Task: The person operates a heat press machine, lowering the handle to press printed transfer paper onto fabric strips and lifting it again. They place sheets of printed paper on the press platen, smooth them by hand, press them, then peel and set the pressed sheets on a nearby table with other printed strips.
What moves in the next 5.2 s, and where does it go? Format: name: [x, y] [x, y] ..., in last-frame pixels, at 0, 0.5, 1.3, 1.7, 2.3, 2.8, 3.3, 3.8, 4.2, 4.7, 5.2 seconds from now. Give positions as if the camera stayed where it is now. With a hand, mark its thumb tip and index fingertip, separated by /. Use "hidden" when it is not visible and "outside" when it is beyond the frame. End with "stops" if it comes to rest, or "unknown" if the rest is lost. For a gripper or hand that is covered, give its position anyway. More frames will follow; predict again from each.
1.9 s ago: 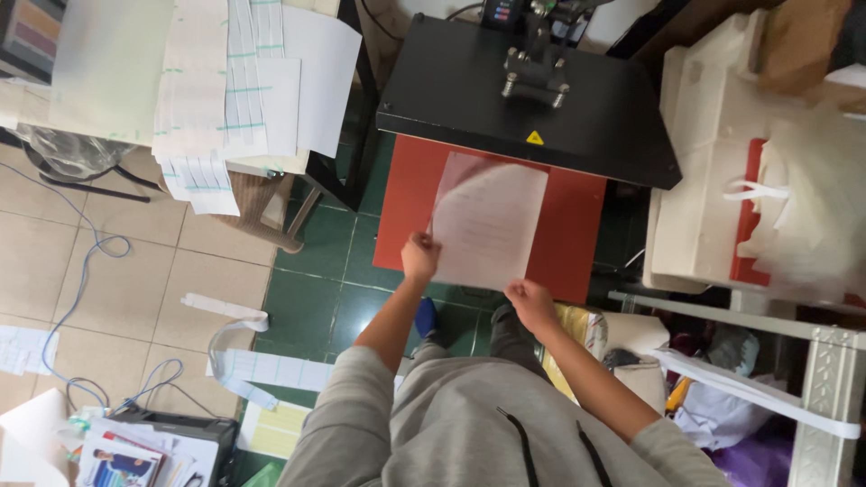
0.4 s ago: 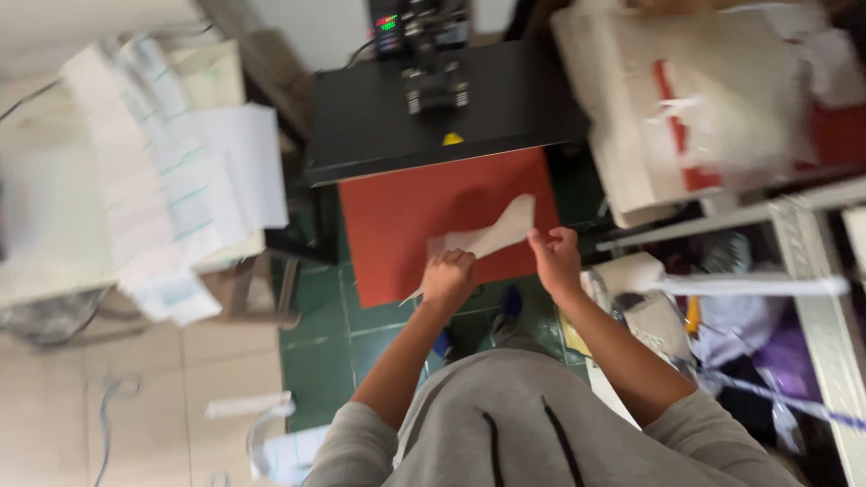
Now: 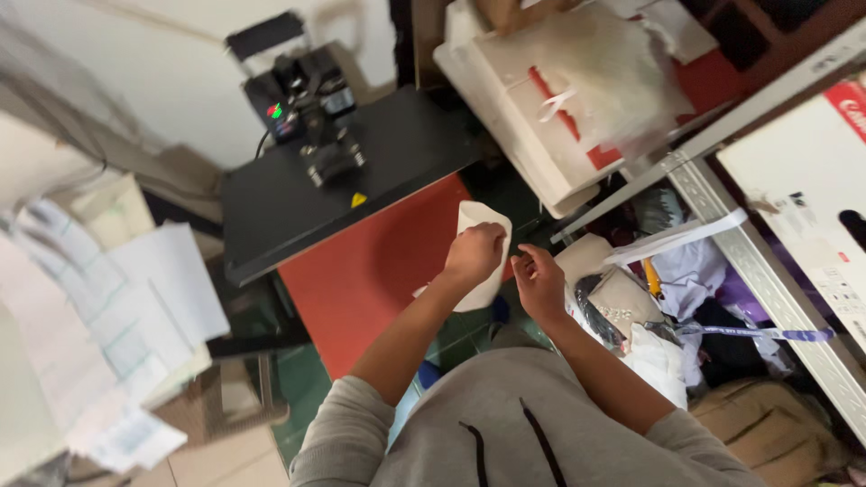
small translucent sheet: [480, 254] [579, 108] [632, 57] [625, 45] hidden hidden hidden hidden hidden hidden hidden
left hand: [498, 241]/[501, 237] [578, 80]/[581, 83] [593, 134]/[594, 129] [507, 152]/[489, 125] [362, 403]/[326, 412] outside outside outside outside outside outside
right hand: [513, 259]/[520, 246] [576, 144]/[593, 129] [605, 130]/[612, 128] [506, 163]/[514, 125] [375, 342]/[349, 318] [326, 450]/[308, 442] outside outside [184, 378]/[188, 354] [216, 279]/[232, 261] [137, 221]/[149, 200]

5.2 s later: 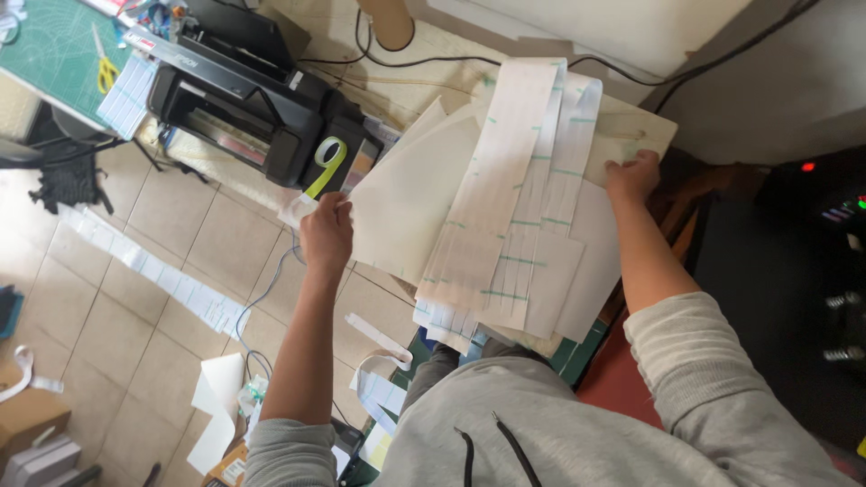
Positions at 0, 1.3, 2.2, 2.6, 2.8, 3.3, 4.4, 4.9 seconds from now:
large translucent sheet: [417, 192] [408, 176] [497, 195] [509, 183] [534, 179] [574, 190] [417, 216] [599, 405]
left hand: [345, 202]/[341, 195] [314, 224]/[315, 216] [460, 257]/[459, 255] [464, 255]/[463, 253] [465, 254]/[465, 255] [467, 251]/[460, 248] [383, 235]/[389, 216] [475, 377]/[490, 386]
right hand: [608, 157]/[637, 148] [610, 161]/[631, 154] [629, 133]/[657, 118] [673, 100]/[702, 85] [703, 73]/[729, 52] [623, 104]/[648, 70] [522, 303]/[560, 279] [674, 391]/[617, 336]

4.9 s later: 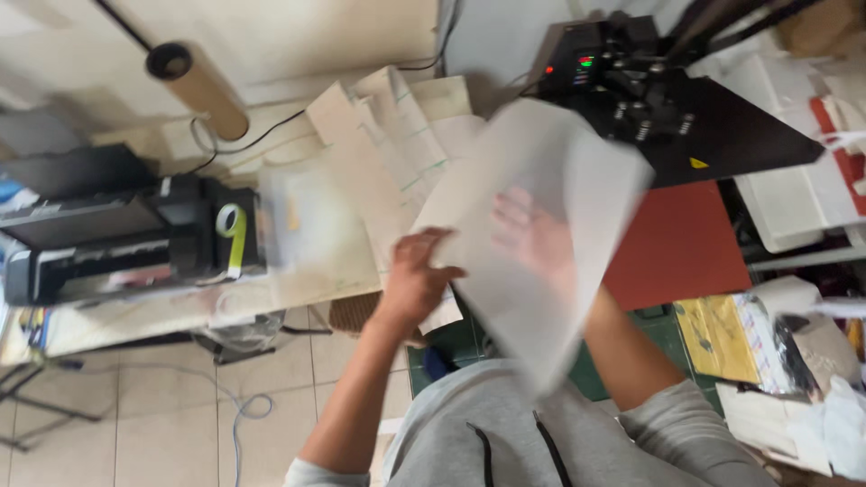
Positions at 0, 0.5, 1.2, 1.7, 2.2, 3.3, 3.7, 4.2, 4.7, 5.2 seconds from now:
large translucent sheet: [534, 230] [579, 257] [783, 313] outside [849, 283] [729, 225] [717, 220] [709, 229] [711, 226] [709, 234]
left hand: [448, 278]/[462, 272] [458, 250]/[473, 229] [649, 284]/[670, 259] [777, 375]/[818, 361] [706, 284]/[706, 313] [612, 248]/[601, 245] [623, 267]/[597, 239] [631, 284]/[607, 256] stops
right hand: [566, 193]/[510, 186] [645, 260]/[648, 233] [781, 371]/[785, 351] [798, 340]/[787, 321] [834, 322]/[828, 304] [727, 276]/[736, 268] [680, 282]/[680, 253] [695, 278]/[696, 249] [712, 247]/[717, 246] [717, 243]/[718, 244]

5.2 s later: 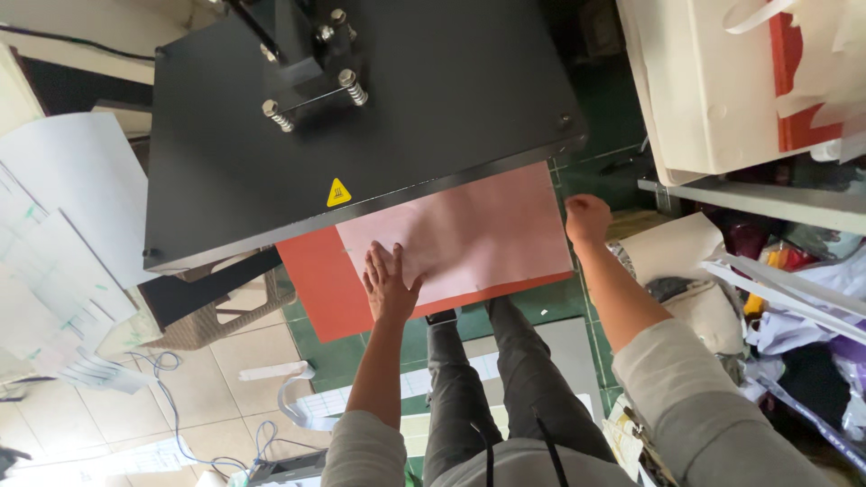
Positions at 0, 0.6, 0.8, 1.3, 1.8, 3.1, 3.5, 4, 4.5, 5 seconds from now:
large translucent sheet: [460, 241] [442, 244] [436, 248] [432, 242] [386, 277] stops
small translucent sheet: hidden hidden hidden hidden hidden [25, 312] outside [79, 452] [125, 463] [320, 402]
left hand: [426, 274]/[397, 239] [414, 263]/[391, 230] [431, 265]/[419, 246] [401, 359]/[395, 342] [258, 401]/[244, 388] [73, 432]/[67, 414] [25, 370]/[6, 337] [81, 389]/[95, 361] [227, 407]/[241, 385] [299, 387]/[311, 374]
right hand: [566, 190]/[570, 190] [534, 197]/[533, 179] [466, 214]/[457, 194] [439, 232]/[429, 186] [321, 328]/[311, 301] [37, 300]/[49, 289] outside [353, 457]/[356, 450] [253, 466]/[292, 396] [377, 379]/[383, 357]

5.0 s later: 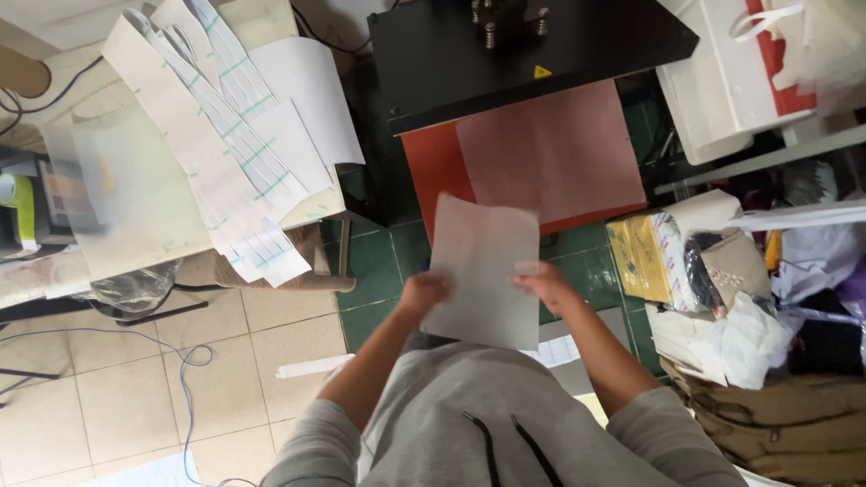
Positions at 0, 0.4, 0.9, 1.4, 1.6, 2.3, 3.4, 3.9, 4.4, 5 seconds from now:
small translucent sheet: [484, 271] [464, 205] [463, 216] [463, 220] [464, 220] [456, 188] [436, 176] stops
left hand: [447, 280]/[452, 274] [437, 227]/[437, 223] [425, 214]/[420, 215] [425, 221]/[418, 220] [425, 221]/[421, 220] [452, 211]/[439, 194] [428, 387]/[413, 388] [374, 426]/[361, 430] [382, 444]/[377, 448] [335, 408]/[333, 418]
right hand: [512, 275]/[511, 264] [506, 228]/[515, 218] [504, 216]/[507, 206] [503, 226]/[500, 213] [504, 226]/[500, 211] [554, 220]/[547, 201] [446, 308]/[426, 306] [377, 353]/[355, 350] [345, 358]/[324, 356] [307, 394]/[295, 393]

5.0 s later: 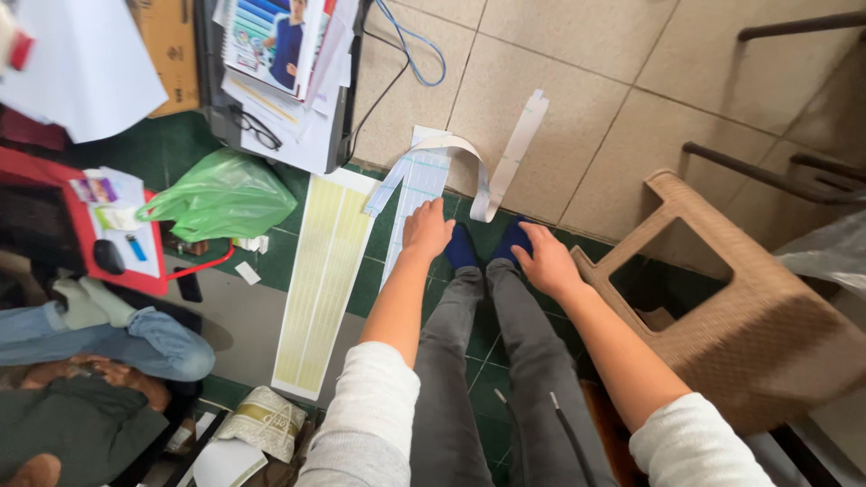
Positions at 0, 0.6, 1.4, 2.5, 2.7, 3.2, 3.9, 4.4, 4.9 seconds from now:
long transfer paper strip with green tape: [417, 196] [411, 207] [414, 205] hidden hidden outside outside outside outside
left hand: [455, 221]/[441, 198] [450, 172]/[454, 154] [441, 225]/[442, 228] unknown
right hand: [508, 243]/[519, 213] [481, 215]/[488, 192] [481, 274]/[485, 252] unknown

